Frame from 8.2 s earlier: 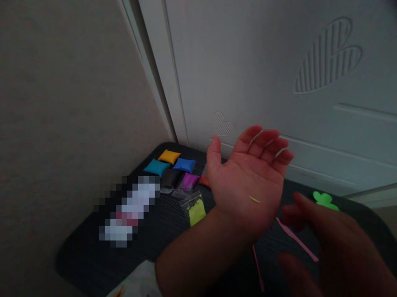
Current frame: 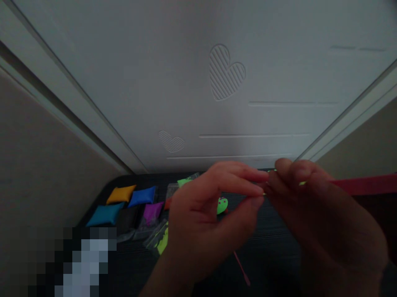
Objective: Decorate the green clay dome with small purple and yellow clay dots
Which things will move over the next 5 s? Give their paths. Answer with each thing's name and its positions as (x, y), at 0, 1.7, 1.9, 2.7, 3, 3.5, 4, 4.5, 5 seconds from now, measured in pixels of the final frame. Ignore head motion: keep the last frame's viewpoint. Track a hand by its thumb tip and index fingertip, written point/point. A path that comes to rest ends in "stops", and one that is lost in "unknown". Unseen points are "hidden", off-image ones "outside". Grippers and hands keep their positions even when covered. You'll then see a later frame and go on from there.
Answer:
pink plastic clay knife: (354, 186) hidden (347, 160) (312, 158) (298, 159) (316, 164) (323, 160) (324, 153) (314, 148)
small piece of yellow clay: (302, 183) hidden (345, 138) (272, 165) (265, 164) (255, 163) (255, 170) (241, 160) (228, 152)
left hand: (257, 199)/(276, 197) (205, 240)/(209, 231) (212, 224)/(216, 215) (266, 178)/(271, 158) (258, 177)/(269, 162) (251, 169)/(253, 164) (256, 172)/(255, 169) (234, 160)/(246, 163) (223, 154)/(235, 149)

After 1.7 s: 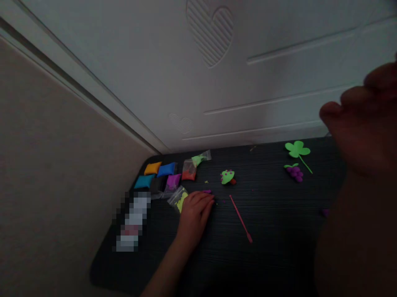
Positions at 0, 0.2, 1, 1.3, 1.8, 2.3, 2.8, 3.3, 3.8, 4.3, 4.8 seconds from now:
pink plastic clay knife: hidden (359, 95) (272, 93) (255, 98) (298, 106) (314, 101) (314, 90) (297, 86) (294, 86) stops
small piece of yellow clay: hidden (359, 59) (235, 115) (231, 116) (224, 118) (222, 125) (210, 118) (200, 112) hidden hidden hidden
left hand: (212, 203)/(216, 197) (212, 188)/(216, 181) (237, 134)/(232, 106) (229, 134)/(232, 113) (222, 126)/(219, 119) (224, 127)/(220, 123) (199, 117)/(209, 118) (198, 116)/(204, 107) (204, 117)/(207, 107) (206, 115)/(207, 117) (211, 116)/(215, 109)

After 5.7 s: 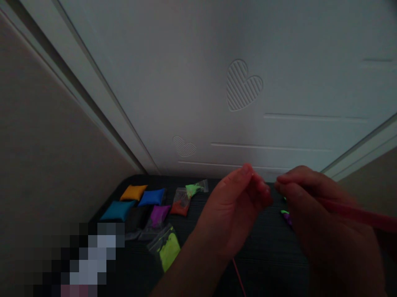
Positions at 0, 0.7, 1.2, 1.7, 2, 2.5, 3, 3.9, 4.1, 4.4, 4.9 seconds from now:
pink plastic clay knife: (347, 212) (318, 223) (247, 264) (245, 271) (245, 268) (242, 279) (242, 271) (248, 264) (240, 275) (243, 266) (245, 256)
left hand: (246, 166)/(257, 179) (242, 164)/(263, 179) (173, 161)/(202, 149) (170, 163)/(193, 150) (173, 163)/(194, 149) (176, 163)/(195, 149) (177, 164)/(196, 150) (179, 163)/(200, 145) (172, 161)/(202, 141) (159, 160)/(195, 135) (171, 159)/(202, 137)
right hand: (285, 188)/(284, 181) (270, 199)/(267, 194) (223, 228)/(214, 217) (220, 242)/(205, 224) (222, 246)/(206, 223) (222, 246)/(204, 225) (223, 241)/(206, 218) (222, 238)/(213, 204) (214, 250)/(204, 221) (219, 248)/(208, 211) (222, 239)/(214, 200)

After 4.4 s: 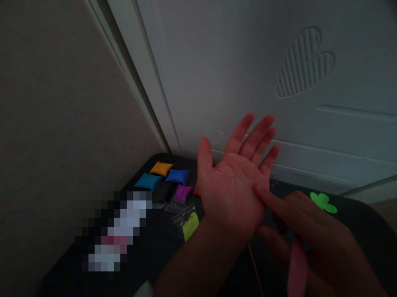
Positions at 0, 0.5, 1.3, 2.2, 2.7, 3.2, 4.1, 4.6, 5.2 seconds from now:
pink plastic clay knife: (298, 264) (296, 254) (313, 244) hidden hidden hidden hidden hidden hidden
left hand: (207, 137)/(253, 114) (215, 138)/(256, 119) (248, 134)/(307, 134) (337, 173)/(374, 173) unknown
right hand: (261, 238)/(252, 199) (262, 230)/(257, 189) (282, 210)/(276, 201) (360, 241)/(380, 235) unknown

